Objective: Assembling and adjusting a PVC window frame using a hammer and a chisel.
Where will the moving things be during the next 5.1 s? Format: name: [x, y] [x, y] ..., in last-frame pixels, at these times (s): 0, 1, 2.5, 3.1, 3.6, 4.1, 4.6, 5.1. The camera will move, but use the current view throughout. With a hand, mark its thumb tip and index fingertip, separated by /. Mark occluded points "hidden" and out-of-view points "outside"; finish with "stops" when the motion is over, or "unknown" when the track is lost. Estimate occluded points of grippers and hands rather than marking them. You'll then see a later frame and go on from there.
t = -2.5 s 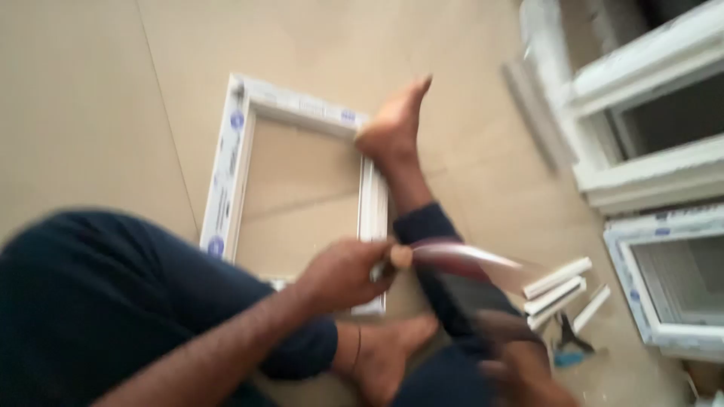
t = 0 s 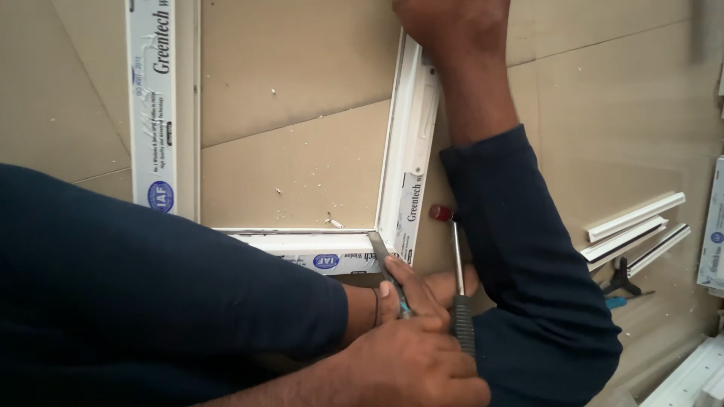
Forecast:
red-tipped hammer with black grip: [460, 288] [460, 288] [545, 339] [605, 364] [609, 363] outside outside outside
wooden-handled chisel: [405, 308] [420, 288] [494, 224] [500, 229] [502, 250] [491, 243] [473, 241] [468, 241]
left hand: outside/[450, 390] [472, 372]/[483, 341] [518, 254]/[539, 196] [518, 266]/[541, 201] [510, 280]/[536, 232] [504, 273]/[531, 223] [489, 266]/[510, 218] [484, 263]/[503, 216]

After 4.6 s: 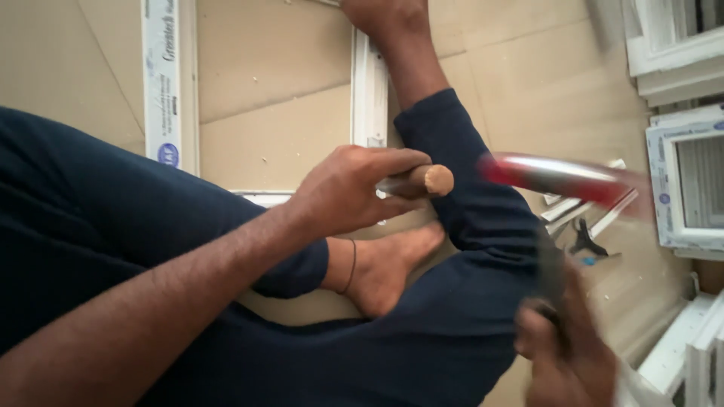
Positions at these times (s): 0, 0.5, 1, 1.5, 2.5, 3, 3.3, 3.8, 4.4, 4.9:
red-tipped hammer with black grip: [550, 277] [482, 272] [465, 253] [469, 265] [559, 255] [466, 253] [466, 253] [456, 255] [452, 255] [467, 250]
wooden-handled chisel: [404, 183] [399, 182] [403, 165] [332, 195] [469, 167] [336, 197] [336, 204] [337, 199] stops
left hand: [419, 203]/[428, 160] [415, 201]/[422, 158] [420, 188]/[438, 134] [350, 219]/[354, 189] [463, 189]/[465, 156] [354, 219]/[353, 187] [349, 222]/[352, 187] [354, 219]/[355, 188] stops
right hand: [533, 318]/[547, 293] [470, 307]/[500, 254] [449, 283]/[469, 244] [459, 300]/[484, 249] [534, 285]/[573, 243] [456, 280]/[472, 241] [455, 280]/[474, 240] [449, 280]/[470, 240] [445, 281]/[469, 240] [459, 286]/[484, 232]

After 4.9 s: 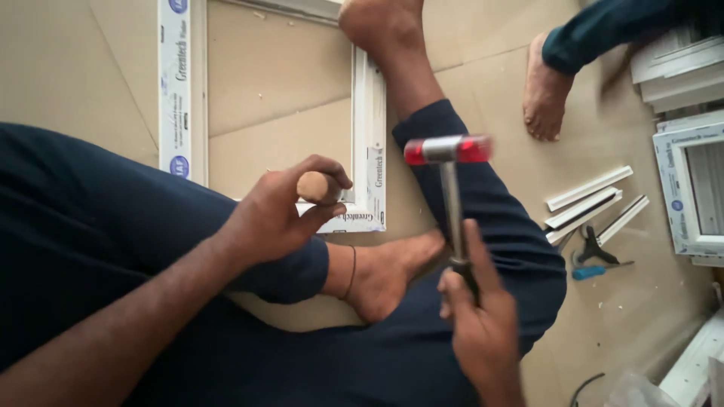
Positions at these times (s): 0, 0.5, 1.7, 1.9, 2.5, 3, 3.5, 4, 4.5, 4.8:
red-tipped hammer with black grip: [457, 243] [479, 289] [419, 260] [417, 261] [411, 261] [411, 266] [456, 240] [435, 271] [426, 269] [416, 261]
wooden-handled chisel: [325, 191] [334, 188] [342, 188] [341, 196] [336, 191] [328, 174] [338, 184] [426, 196] [428, 190] [400, 138]
left hand: [342, 211]/[341, 179] [352, 208]/[350, 178] [361, 207]/[362, 178] [355, 211]/[360, 182] [348, 209]/[351, 179] [346, 197]/[347, 171] [354, 203]/[354, 170] [406, 215]/[426, 186] [441, 206]/[432, 184] [408, 152]/[432, 119]
right hand: [449, 277]/[471, 223] [456, 303]/[447, 233] [414, 292]/[422, 250] [411, 292]/[423, 250] [409, 291]/[423, 249] [406, 305]/[420, 257] [481, 306]/[499, 255] [433, 292]/[444, 255] [419, 287]/[429, 254] [410, 283]/[423, 248]

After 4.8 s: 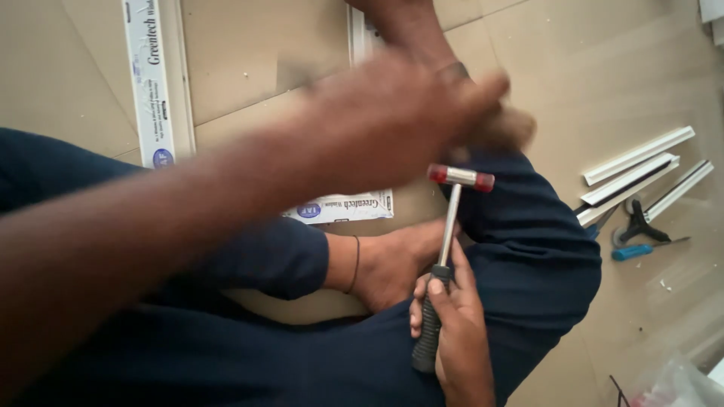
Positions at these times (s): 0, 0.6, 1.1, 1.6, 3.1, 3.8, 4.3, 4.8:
red-tipped hammer with black grip: [443, 260] [388, 252] stops
wooden-handled chisel: [436, 113] [405, 175] [433, 194] [404, 204] [444, 198] [432, 197] [321, 161] [422, 213]
left hand: [444, 131]/[477, 91] [408, 187]/[412, 134] [163, 15]/outside outside [384, 150]/[399, 115] [376, 156]/[387, 104] [356, 167]/[334, 160] [482, 268]/[489, 253]
right hand: [433, 278]/[449, 239] [394, 221]/[403, 202] [385, 173]/[376, 170] [364, 182]/[363, 175] [396, 178]/[394, 176] [387, 178]/[388, 167] [329, 175]/[336, 156] [376, 209]/[377, 194]

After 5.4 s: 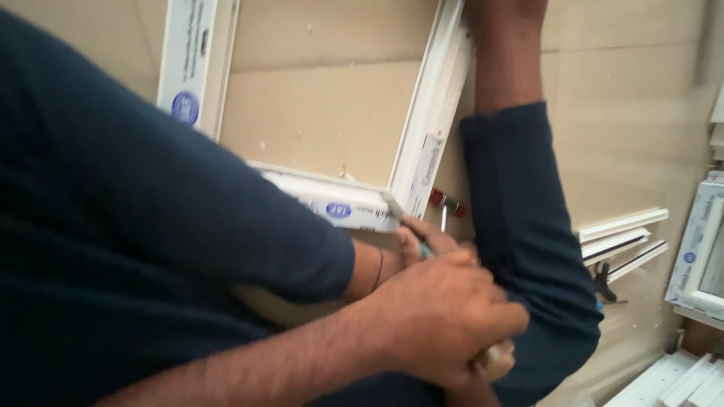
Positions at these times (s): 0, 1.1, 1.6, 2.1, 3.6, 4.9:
wooden-handled chisel: [432, 258] [464, 220] [492, 268] [476, 259] [478, 246] [515, 282]
left hand: [492, 368]/[494, 338] [344, 89]/[336, 71] [393, 6]/outside [429, 38]/[415, 26] [426, 92]/[423, 79] [425, 70]/[424, 51]
right hand: [392, 241]/[400, 226] [429, 46]/[429, 32] [444, 229]/[433, 214] [435, 223]/[425, 210] [438, 218]/[428, 204] [486, 224]/[478, 203]

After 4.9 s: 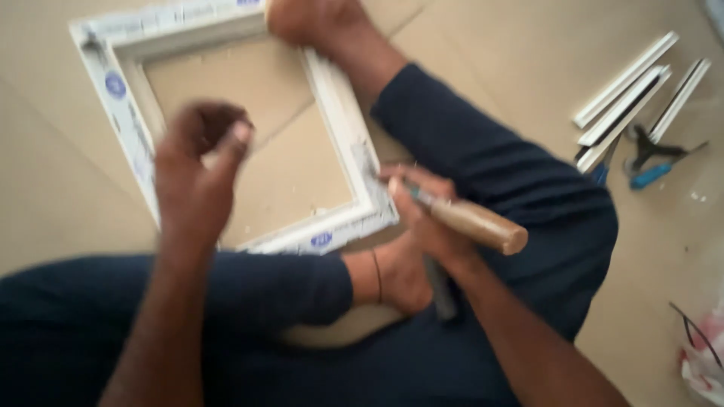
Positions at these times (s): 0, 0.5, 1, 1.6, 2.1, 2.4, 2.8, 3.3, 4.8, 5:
red-tipped hammer with black grip: [432, 266] [432, 266] [460, 232] [661, 235] [473, 235] [506, 235] [446, 244] [441, 234] [516, 210] [472, 196]
wooden-handled chisel: [450, 211] [411, 179] [382, 167] [381, 169] [349, 161] [351, 168] [312, 130] [305, 172] [375, 166] [299, 162]
left hand: [242, 129]/[235, 118] [437, 201]/[433, 172] [411, 195]/[412, 163] [400, 199]/[402, 168] [376, 190]/[381, 155] [377, 185]/[377, 154] [330, 158]/[308, 94] [337, 185]/[309, 146] [388, 178]/[374, 156] [327, 176]/[308, 148]
right hand: [395, 184]/[382, 171] [390, 222]/[398, 194] [437, 254]/[439, 207] [550, 274]/[547, 254] [469, 273]/[479, 213] [462, 273]/[489, 212] [435, 254]/[444, 210] [430, 243]/[437, 200] [507, 244]/[517, 200] [449, 234]/[465, 169]

